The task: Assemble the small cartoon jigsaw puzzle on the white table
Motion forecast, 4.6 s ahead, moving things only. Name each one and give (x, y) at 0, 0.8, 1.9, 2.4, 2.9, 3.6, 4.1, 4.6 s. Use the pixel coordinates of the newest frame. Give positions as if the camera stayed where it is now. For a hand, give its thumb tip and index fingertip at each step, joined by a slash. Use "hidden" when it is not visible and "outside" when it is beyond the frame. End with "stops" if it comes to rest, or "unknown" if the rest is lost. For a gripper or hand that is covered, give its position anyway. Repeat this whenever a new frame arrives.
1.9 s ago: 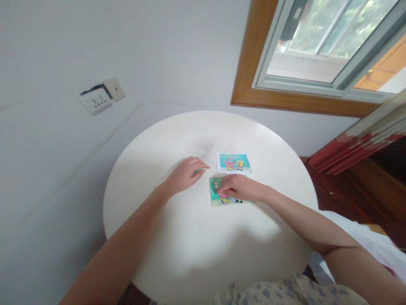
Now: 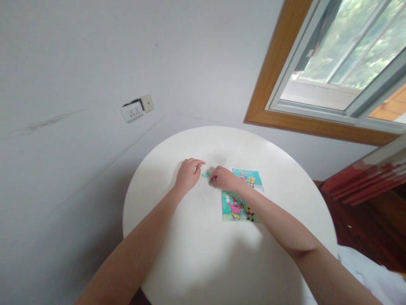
teal puzzle piece: (211, 179) (238, 183) (236, 191) (249, 187) (253, 192) (250, 193) (253, 192) (253, 195)
left hand: (199, 166)/(205, 165) (214, 177)/(218, 179) (233, 189)/(231, 193) (232, 192)/(231, 194) (229, 199)/(235, 199) stops
right hand: (212, 184)/(210, 182) (240, 188)/(236, 186) (240, 192)/(240, 193) (249, 188)/(247, 187) (256, 195)/(251, 197) (253, 195)/(247, 196) (257, 194)/(253, 195) (254, 200)/(251, 199)

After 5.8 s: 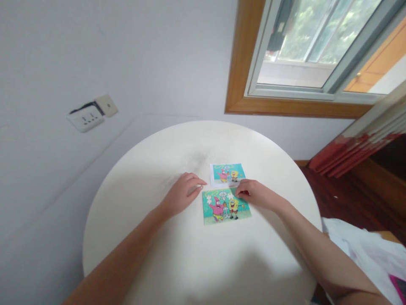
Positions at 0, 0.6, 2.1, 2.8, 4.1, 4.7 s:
teal puzzle piece: (182, 178) (182, 178) (180, 180) (206, 199) stops
left hand: (201, 187)/(206, 186) (177, 175)/(180, 172) (178, 182)/(181, 181) (205, 195)/(205, 197) stops
right hand: (241, 194)/(237, 200) (224, 190)/(220, 195) (185, 182)/(183, 180) (212, 202)/(210, 198) (218, 201)/(208, 204) (218, 203)/(211, 207)

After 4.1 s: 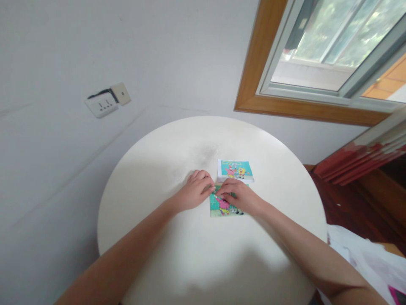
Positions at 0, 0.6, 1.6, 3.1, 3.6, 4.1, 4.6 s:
left hand: (212, 188)/(212, 190) (212, 190)/(213, 190) (204, 176)/(207, 174) (184, 168)/(191, 164) (184, 168)/(190, 165) (190, 168)/(192, 170) (196, 168)/(197, 170)
right hand: (225, 195)/(215, 197) (225, 197)/(217, 200) (223, 197)/(217, 195) (223, 195)/(217, 197) (199, 174)/(198, 171) (200, 173)/(197, 173) (204, 170)/(201, 166)

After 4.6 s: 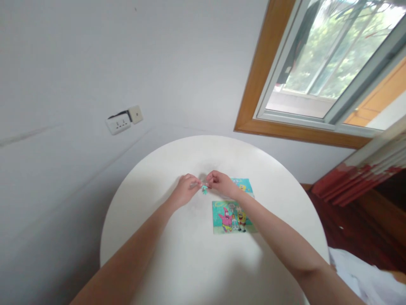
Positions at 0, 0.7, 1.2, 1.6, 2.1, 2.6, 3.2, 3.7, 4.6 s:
teal puzzle piece: (205, 186) (245, 201) (239, 203) (241, 203) (243, 201) (244, 203) (241, 203) (240, 204) (244, 204)
left hand: (202, 184)/(202, 186) (225, 211)/(232, 208) (231, 219)/(237, 213) (231, 218)/(237, 213) (230, 218)/(238, 213) (229, 218)/(238, 213) (231, 219)/(237, 213) (231, 219)/(237, 213) (229, 220)/(240, 214)
right hand: (209, 185)/(206, 182) (247, 202)/(245, 201) (242, 205)/(240, 205) (243, 204)/(242, 206) (246, 203)/(240, 199) (247, 203)/(246, 204) (242, 204)/(243, 207) (241, 206)/(244, 209) (246, 206)/(245, 211)

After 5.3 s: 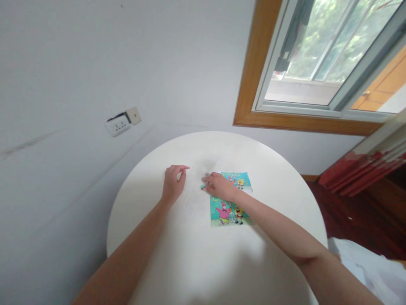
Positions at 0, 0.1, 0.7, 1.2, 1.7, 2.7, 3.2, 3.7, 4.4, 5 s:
teal puzzle piece: (203, 186) (203, 187) (203, 185) (204, 182) (240, 195) (242, 196) (245, 196) stops
left hand: (183, 171)/(188, 169) (184, 171)/(189, 169) (190, 174)/(195, 171) (192, 175)/(198, 173) (229, 209)/(238, 204) (232, 211)/(240, 205) stops
right hand: (205, 189)/(203, 183) (205, 188)/(203, 185) (206, 187)/(203, 185) (209, 184)/(205, 182) (244, 195)/(243, 196) (245, 197)/(245, 199) (249, 196)/(246, 196) (246, 199)/(244, 200) (252, 191)/(246, 191) (249, 197)/(246, 200)

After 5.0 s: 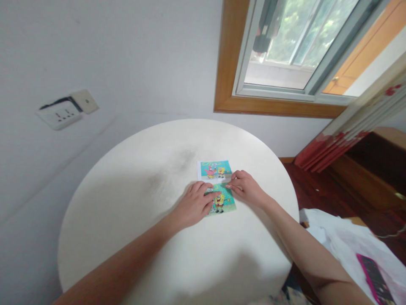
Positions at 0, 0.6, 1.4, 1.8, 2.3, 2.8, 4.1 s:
cartoon jigsaw puzzle: (214, 199) (214, 199) (214, 199) (212, 200) (213, 200) (214, 200) (243, 195)
left hand: (212, 202)/(221, 195) (212, 202)/(220, 195) (187, 195)/(194, 182) (192, 213)/(197, 191) (185, 200)/(190, 182) (171, 188)/(176, 176) (174, 189)/(180, 178)
right hand: (229, 186)/(227, 189) (226, 188)/(225, 191) (235, 192)/(225, 185) (231, 207)/(226, 188) (232, 205)/(226, 187) (228, 216)/(228, 190) (227, 226)/(227, 206)

